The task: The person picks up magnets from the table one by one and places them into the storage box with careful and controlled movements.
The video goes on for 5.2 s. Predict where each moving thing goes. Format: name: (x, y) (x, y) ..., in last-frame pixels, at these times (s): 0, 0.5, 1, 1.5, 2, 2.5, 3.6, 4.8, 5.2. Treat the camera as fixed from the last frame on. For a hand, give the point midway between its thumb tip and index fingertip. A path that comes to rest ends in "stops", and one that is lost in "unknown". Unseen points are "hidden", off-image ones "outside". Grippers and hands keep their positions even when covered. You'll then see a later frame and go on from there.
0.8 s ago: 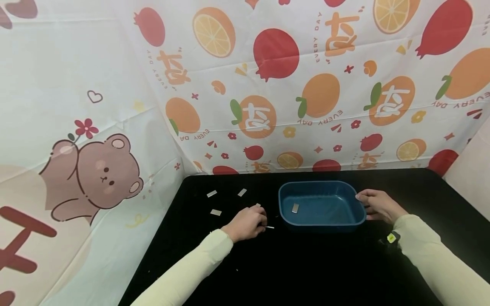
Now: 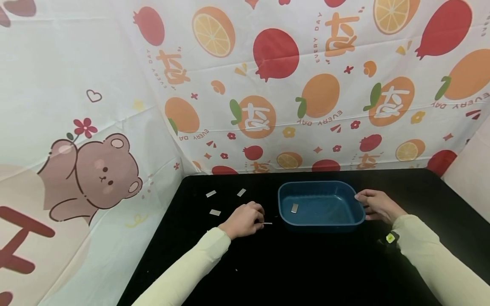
small silver rectangular magnet: (267, 224) (264, 215) (262, 206) (261, 198) (263, 194) (266, 191) (281, 191) (292, 191) (296, 194)
left hand: (251, 226) (248, 218) (245, 209) (244, 202) (247, 197) (250, 194) (264, 192) (277, 191) (282, 192)

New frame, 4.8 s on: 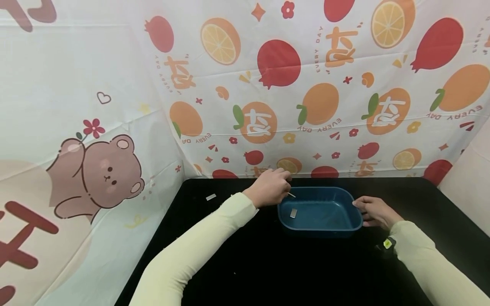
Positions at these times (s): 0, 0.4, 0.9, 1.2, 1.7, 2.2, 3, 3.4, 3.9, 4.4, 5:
small silver rectangular magnet: (292, 195) (296, 198) (298, 200) (300, 199) (305, 200) (309, 202) (312, 204) (312, 205) (312, 206) (309, 208) (307, 210)
left hand: (277, 195) (282, 196) (283, 197) (286, 196) (293, 198) (296, 199) (301, 200) (301, 202) (301, 203) (299, 205) (295, 208)

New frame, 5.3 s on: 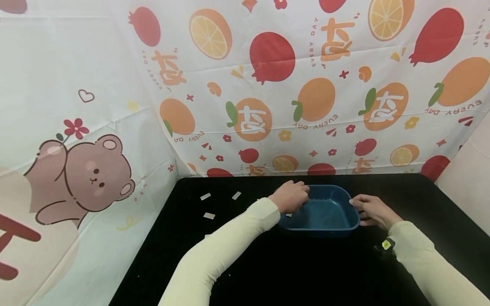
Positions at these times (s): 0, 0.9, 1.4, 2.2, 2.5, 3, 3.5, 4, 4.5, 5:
small silver rectangular magnet: (301, 209) (298, 209) (298, 209) (298, 210) (297, 210) (293, 216) stops

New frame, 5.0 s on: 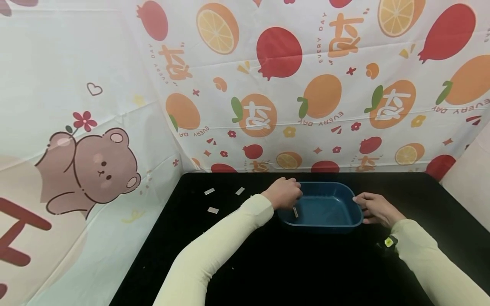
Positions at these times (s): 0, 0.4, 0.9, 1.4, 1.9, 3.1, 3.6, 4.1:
left hand: (285, 201) (278, 196) (268, 188) (243, 183) (223, 185) unknown

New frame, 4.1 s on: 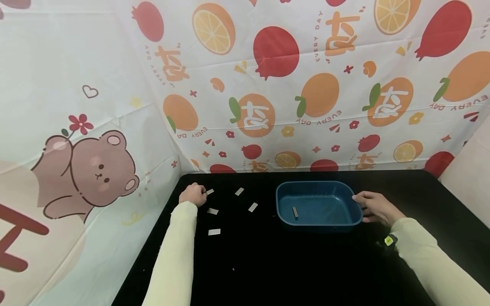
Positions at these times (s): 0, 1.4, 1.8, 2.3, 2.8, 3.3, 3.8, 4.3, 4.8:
small silver rectangular magnet: (209, 192) (208, 192) (209, 192) (208, 192) (208, 192) (208, 193) (207, 191) (214, 185) (224, 179)
left hand: (192, 194) (191, 198) (191, 198) (190, 198) (190, 199) (190, 198) (190, 194) (197, 188) (206, 183)

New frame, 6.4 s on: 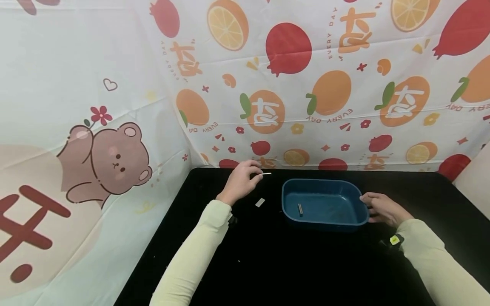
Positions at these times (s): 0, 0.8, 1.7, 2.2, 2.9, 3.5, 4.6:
small silver rectangular magnet: (266, 173) (291, 178) (302, 193) (306, 195) (308, 197) stops
left hand: (251, 176) (275, 178) (291, 189) (296, 192) (297, 193) (298, 193) (295, 199)

